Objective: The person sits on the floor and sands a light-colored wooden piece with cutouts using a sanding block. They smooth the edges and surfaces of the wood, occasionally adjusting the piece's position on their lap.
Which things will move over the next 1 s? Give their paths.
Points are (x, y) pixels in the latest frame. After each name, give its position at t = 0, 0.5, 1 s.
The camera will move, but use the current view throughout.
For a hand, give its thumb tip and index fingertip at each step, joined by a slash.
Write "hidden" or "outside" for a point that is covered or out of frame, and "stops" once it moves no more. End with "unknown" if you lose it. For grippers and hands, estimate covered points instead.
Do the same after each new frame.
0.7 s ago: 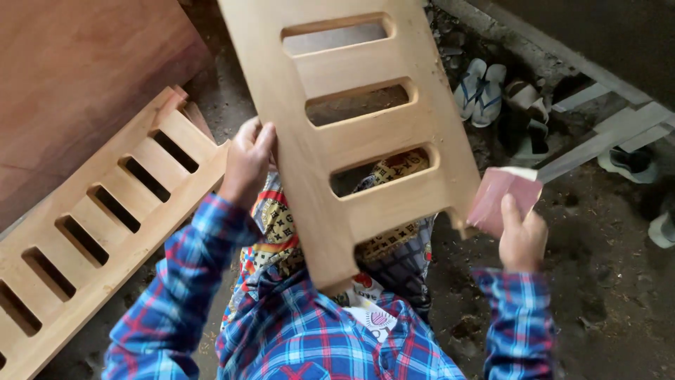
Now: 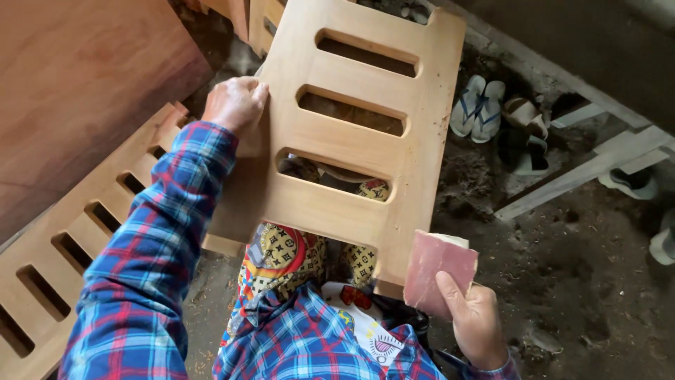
short slotted wooden panel: (348, 132) (338, 110) (339, 115)
pink sanding block: (439, 272) (318, 266) (545, 102)
left hand: (265, 85)/(256, 106) (295, 80)/(280, 50) (300, 248)/(267, 178)
right hand: (441, 278)/(446, 304) (327, 273)/(322, 287) (544, 111)/(539, 125)

